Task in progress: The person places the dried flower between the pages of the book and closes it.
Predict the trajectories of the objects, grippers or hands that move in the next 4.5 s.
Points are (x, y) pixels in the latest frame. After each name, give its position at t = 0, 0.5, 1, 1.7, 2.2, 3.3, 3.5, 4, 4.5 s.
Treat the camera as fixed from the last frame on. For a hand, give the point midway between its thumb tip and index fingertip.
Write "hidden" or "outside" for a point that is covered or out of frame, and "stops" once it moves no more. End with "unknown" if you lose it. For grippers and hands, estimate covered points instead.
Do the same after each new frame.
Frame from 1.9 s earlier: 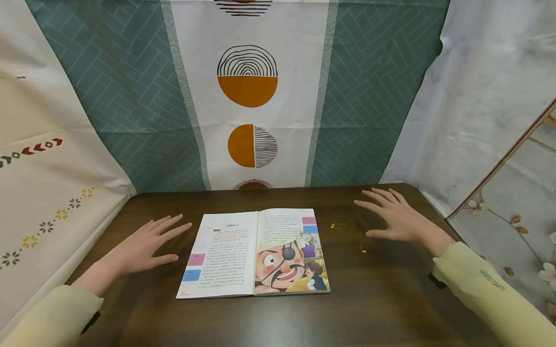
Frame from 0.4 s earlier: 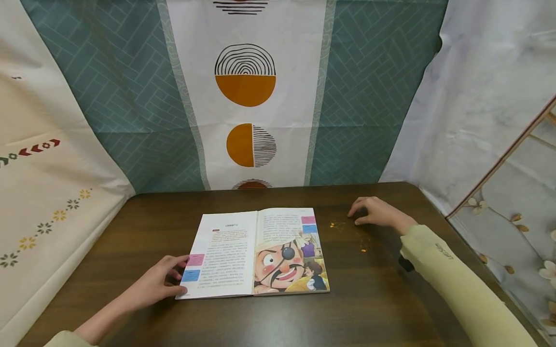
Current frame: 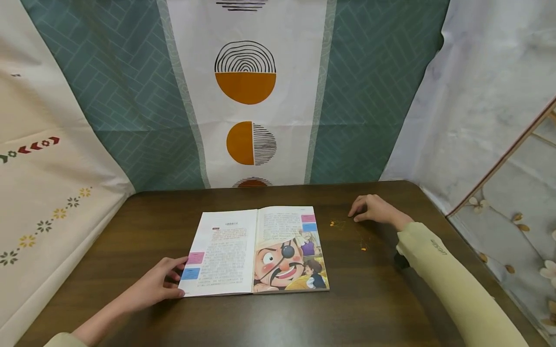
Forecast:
dried yellow flower sprig: (337, 223) (338, 223) (336, 219) (328, 203) (315, 198) (258, 202) (246, 205) (227, 223) (216, 245)
right hand: (349, 220) (349, 218) (349, 216) (341, 201) (328, 197) (273, 196) (260, 200) (241, 214) (229, 232)

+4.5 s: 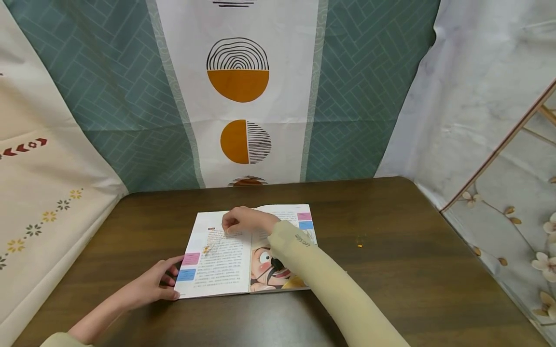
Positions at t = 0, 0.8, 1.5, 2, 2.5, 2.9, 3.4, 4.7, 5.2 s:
right hand: (224, 232) (227, 241) (227, 241) (226, 242) (226, 241) (225, 237) (252, 212) (289, 229) (300, 256)

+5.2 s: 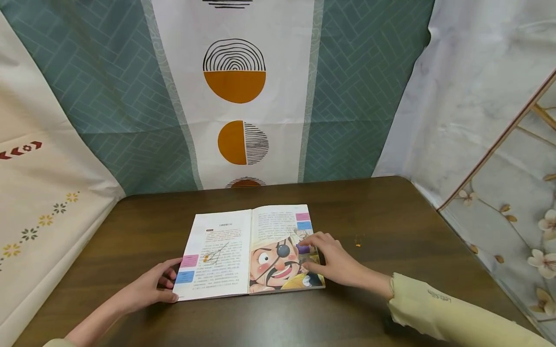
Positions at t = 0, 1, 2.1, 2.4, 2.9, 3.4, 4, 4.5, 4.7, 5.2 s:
right hand: (298, 256) (308, 280) (306, 279) (306, 279) (305, 279) (300, 279) (294, 282) (291, 281) (282, 281) (264, 287)

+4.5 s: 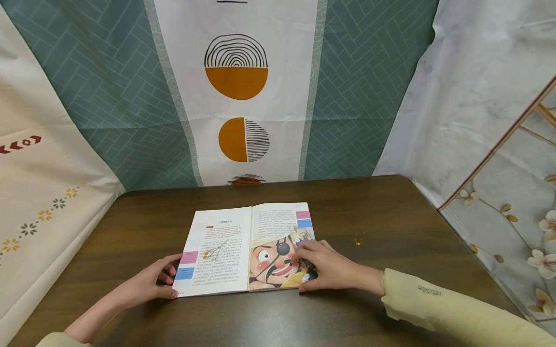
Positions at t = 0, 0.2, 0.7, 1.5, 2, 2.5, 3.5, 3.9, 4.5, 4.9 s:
book page with pirate illustration: (283, 245) (282, 243) (281, 239) (282, 241) (283, 245) (283, 245) (279, 239) (263, 237) (236, 242) (224, 249)
right hand: (291, 279) (282, 279) (263, 285) (274, 285) (294, 281) (310, 270) (292, 213) (266, 198) (223, 201) (204, 208)

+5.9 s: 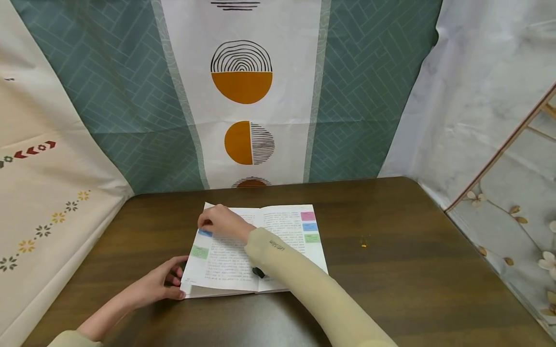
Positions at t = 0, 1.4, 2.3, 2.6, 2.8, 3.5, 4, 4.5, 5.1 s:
small dried yellow flower: (364, 243) (364, 243) (364, 243) (364, 243) (364, 243) (364, 243) (364, 243) (364, 243) (352, 239)
right hand: (196, 230) (199, 242) (208, 241) (223, 234) (236, 225) (310, 212) (349, 225) (356, 232) (361, 232)

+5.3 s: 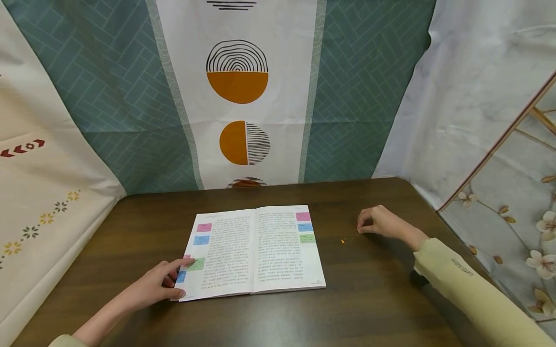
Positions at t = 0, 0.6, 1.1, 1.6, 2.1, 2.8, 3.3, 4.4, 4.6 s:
small dried yellow flower: (347, 239) (347, 239) (347, 233) (344, 233) (341, 234) (314, 209) (290, 211) (262, 228) (263, 228)
right hand: (356, 233) (356, 236) (355, 235) (355, 234) (348, 228) (322, 202) (296, 201) (267, 218) (269, 221)

